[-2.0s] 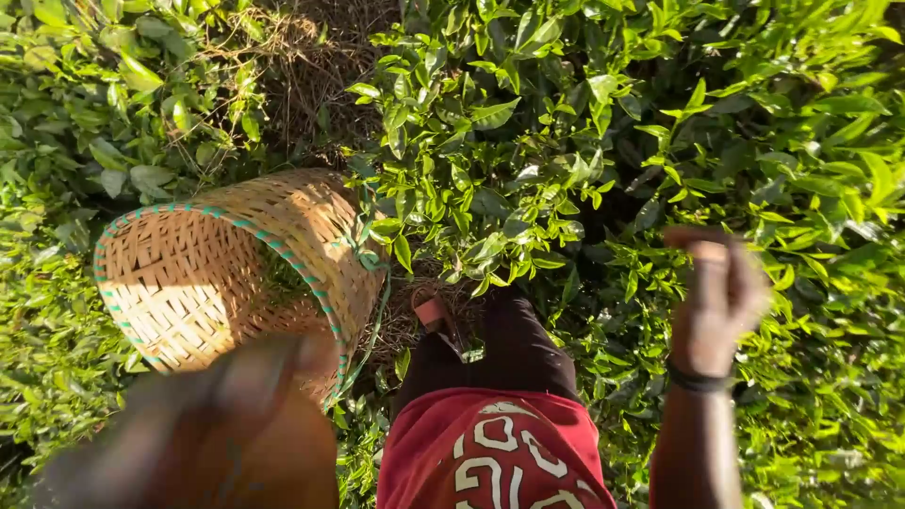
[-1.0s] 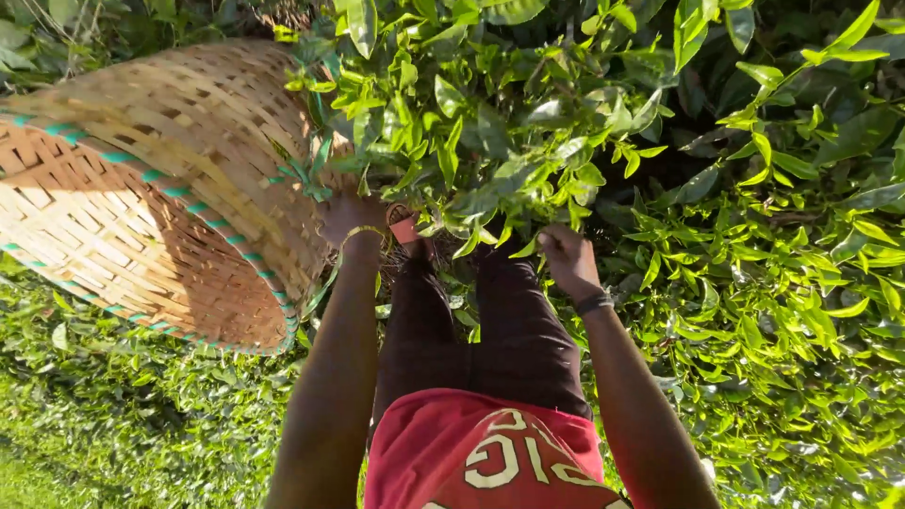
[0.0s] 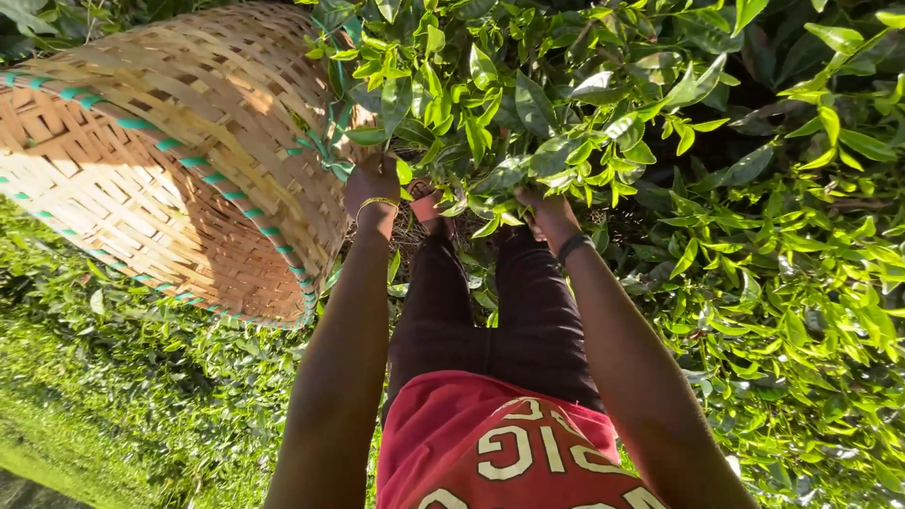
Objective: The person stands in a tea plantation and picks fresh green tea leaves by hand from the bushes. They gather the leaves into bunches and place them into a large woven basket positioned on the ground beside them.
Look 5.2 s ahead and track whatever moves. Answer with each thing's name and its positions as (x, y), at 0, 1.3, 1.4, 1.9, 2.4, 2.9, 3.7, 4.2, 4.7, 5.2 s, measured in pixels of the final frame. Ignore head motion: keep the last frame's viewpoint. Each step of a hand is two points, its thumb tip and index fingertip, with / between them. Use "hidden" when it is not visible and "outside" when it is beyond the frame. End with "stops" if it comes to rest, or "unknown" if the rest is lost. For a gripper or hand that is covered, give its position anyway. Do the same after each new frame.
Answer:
bunch of green tea leaves: hidden (603, 209) (578, 200) (628, 214) (631, 211) (652, 178) (571, 183) (586, 143) (603, 100) (605, 43)
left hand: (389, 154)/(391, 159) (447, 121)/(433, 147) (445, 136)/(431, 150) (435, 143)/(430, 134) (486, 94)/(474, 127) (473, 145)/(468, 143) (445, 109)/(442, 122) (445, 118)/(443, 120) (458, 98)/(455, 122) (389, 101)/(393, 108)
right hand: (515, 187)/(523, 214) (617, 175)/(608, 190) (584, 175)/(575, 179) (664, 166)/(643, 195) (642, 179)/(638, 174) (663, 129)/(653, 142) (556, 146)/(551, 147) outside (572, 64)/(591, 77) (678, 40)/(684, 37)

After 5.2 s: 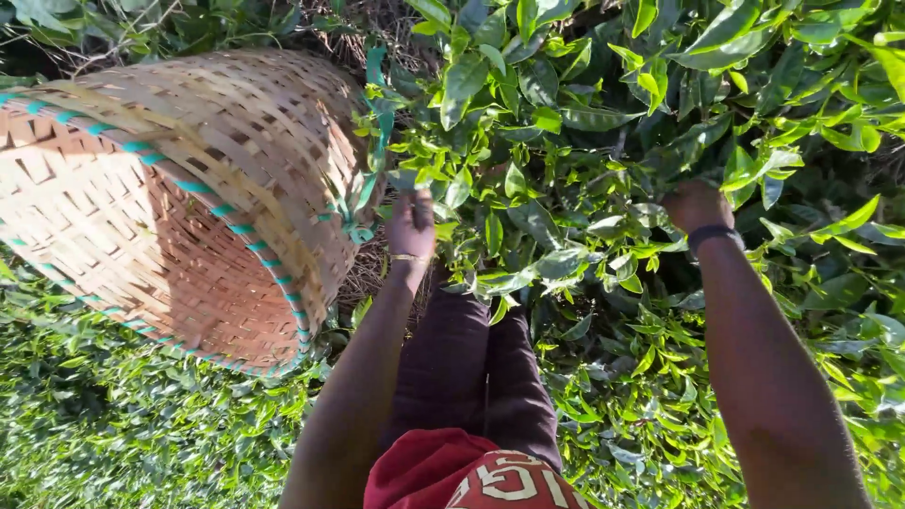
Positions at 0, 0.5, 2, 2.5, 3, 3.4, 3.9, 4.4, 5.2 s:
bunch of green tea leaves: (438, 226) (435, 193) (503, 7) (515, 11) (526, 15) (514, 11) (490, 1) outside outside
bunch of green tea leaves: (632, 211) (643, 168) (630, 9) (695, 133) (702, 99) (855, 28) (660, 159) (564, 266) (538, 311)
left hand: (429, 195)/(428, 198) (422, 159)/(421, 171) outside outside/(502, 6) outside outside outside outside outside
right hand: (666, 198)/(669, 193) (658, 120)/(642, 132) outside (723, 110)/(710, 112) (735, 58)/(729, 70) outside/(827, 11) (694, 133)/(685, 127) (583, 236)/(570, 247) (562, 281)/(546, 290)

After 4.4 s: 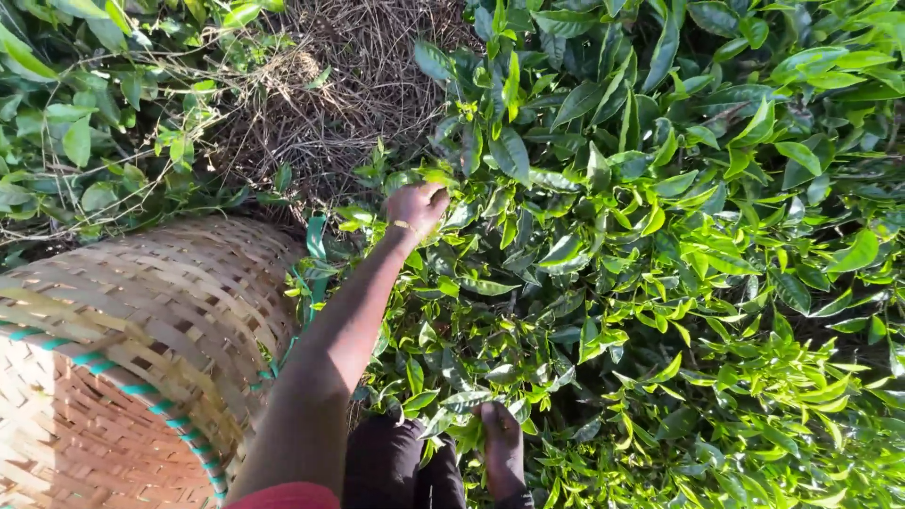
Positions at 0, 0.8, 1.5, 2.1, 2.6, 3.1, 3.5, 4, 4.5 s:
bunch of green tea leaves: (436, 215) (499, 126) (346, 284) (386, 276) (388, 391) (501, 435) (660, 361) (648, 418) (587, 425)
bunch of green tea leaves: (471, 431) (453, 473) (459, 481) outside (662, 451) outside outside (635, 496) (661, 503)
left hand: (446, 191)/(449, 188) (489, 81)/(490, 76) (319, 248)/(328, 273) (375, 229)/(379, 237) (384, 352)/(378, 338) (510, 391)/(508, 395) (686, 317)/(677, 338) (662, 395)/(653, 383) (603, 404)/(595, 402)
right hand: (484, 404)/(475, 412) (470, 444)/(458, 450) (478, 447)/(466, 451) (515, 499)/(500, 508) (682, 436)/(677, 425) (721, 495)/(701, 494) outside (651, 480)/(641, 473) (680, 480)/(668, 474)

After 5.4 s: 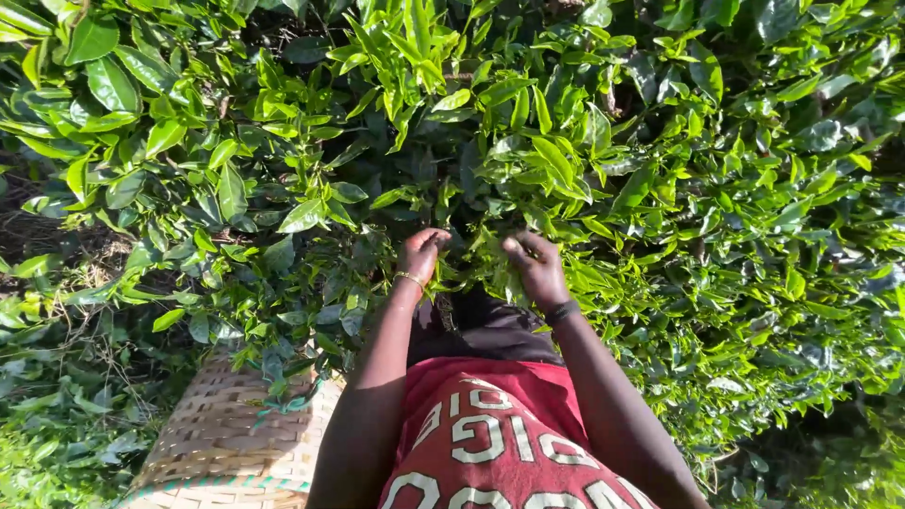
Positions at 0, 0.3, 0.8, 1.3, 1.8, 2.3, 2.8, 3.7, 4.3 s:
bunch of green tea leaves: (444, 271) (474, 270) (538, 243) (496, 237) (510, 206) (498, 220) (529, 200) (522, 181) (543, 206)
bunch of green tea leaves: (503, 271) (568, 260) (605, 272) (566, 264) (533, 231) (571, 225) (580, 203) (593, 248) (588, 187)
left hand: (443, 235)/(447, 235) (489, 244)/(492, 239) (549, 218)/(541, 226) (510, 195)/(505, 201) (509, 169)/(509, 163) (509, 174)/(515, 175) (536, 161)/(532, 171) (526, 112)/(517, 154) (553, 167)/(554, 156)
right hand: (506, 235)/(502, 237) (577, 231)/(574, 228) (624, 245)/(613, 247) (594, 233)/(591, 229) (539, 194)/(533, 196) (593, 187)/(581, 191) (606, 159)/(602, 151) (605, 207)/(599, 200) (599, 148)/(594, 137)

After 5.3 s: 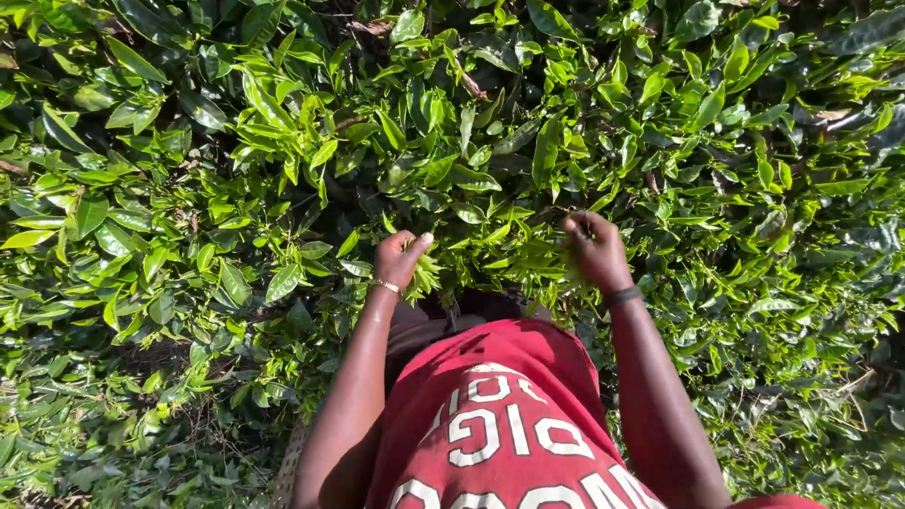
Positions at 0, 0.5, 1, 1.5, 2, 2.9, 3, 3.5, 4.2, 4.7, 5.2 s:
bunch of green tea leaves: (421, 274) (476, 270) (478, 263) (513, 265) (409, 285) (472, 295) (469, 296) (489, 283) (474, 305) (468, 307) (488, 303)
bunch of green tea leaves: (563, 260) (533, 272) (548, 265) (578, 250) (567, 277) (535, 278) (521, 276) (551, 296) (554, 301) (557, 303) (528, 299)
left hand: (430, 239)/(424, 253) (481, 246)/(476, 258) (483, 231)/(482, 234) (516, 238)/(513, 238) (407, 252)/(403, 259) (465, 269)/(472, 276) (467, 273)/(472, 274) (491, 247)/(485, 265) (485, 274)/(476, 287) (482, 284)/(472, 294) (480, 293)/(477, 296)
right hand: (560, 226)/(559, 227) (536, 256)/(532, 259) (564, 260)/(561, 256) (578, 219)/(582, 209) (561, 246)/(567, 252) (533, 242)/(539, 253) (508, 242)/(520, 254) (538, 270)/(541, 271) (558, 290)/(558, 284) (558, 285)/(554, 291) (522, 274)/(522, 275)

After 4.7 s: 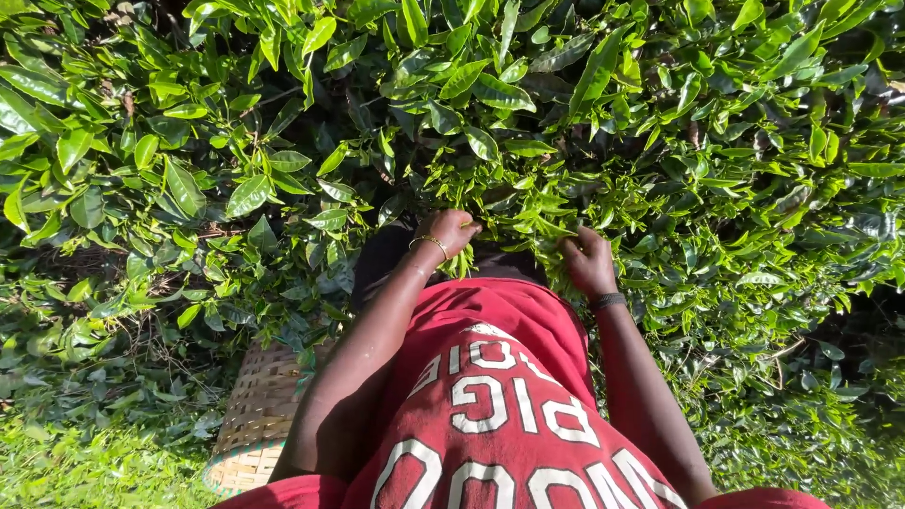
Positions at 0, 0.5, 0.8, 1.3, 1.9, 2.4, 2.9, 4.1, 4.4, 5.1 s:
bunch of green tea leaves: (460, 259) (477, 255) (488, 249) (462, 259) (460, 240) (420, 269) (428, 253) (467, 262) (442, 267) (465, 249)
bunch of green tea leaves: (557, 266) (525, 258) (546, 255) (525, 240) (558, 276) (530, 270) (559, 255) (538, 285) (539, 283) (522, 268)
left hand: (478, 235)/(465, 245) (470, 244)/(466, 246) (488, 245)/(483, 242) (466, 237)/(466, 234) (458, 216)/(457, 211) (428, 243)/(432, 248) (438, 227)/(431, 229) (476, 238)/(465, 243) (446, 241)/(449, 244) (461, 219)/(456, 222)
right hand: (561, 247)/(555, 252) (523, 230)/(522, 230) (550, 230)/(547, 237) (522, 205)/(512, 212) (563, 260)/(556, 259) (525, 258)/(529, 261) (556, 233)/(554, 237) (537, 272)/(537, 271) (535, 285)/(529, 275) (519, 256)/(515, 254)

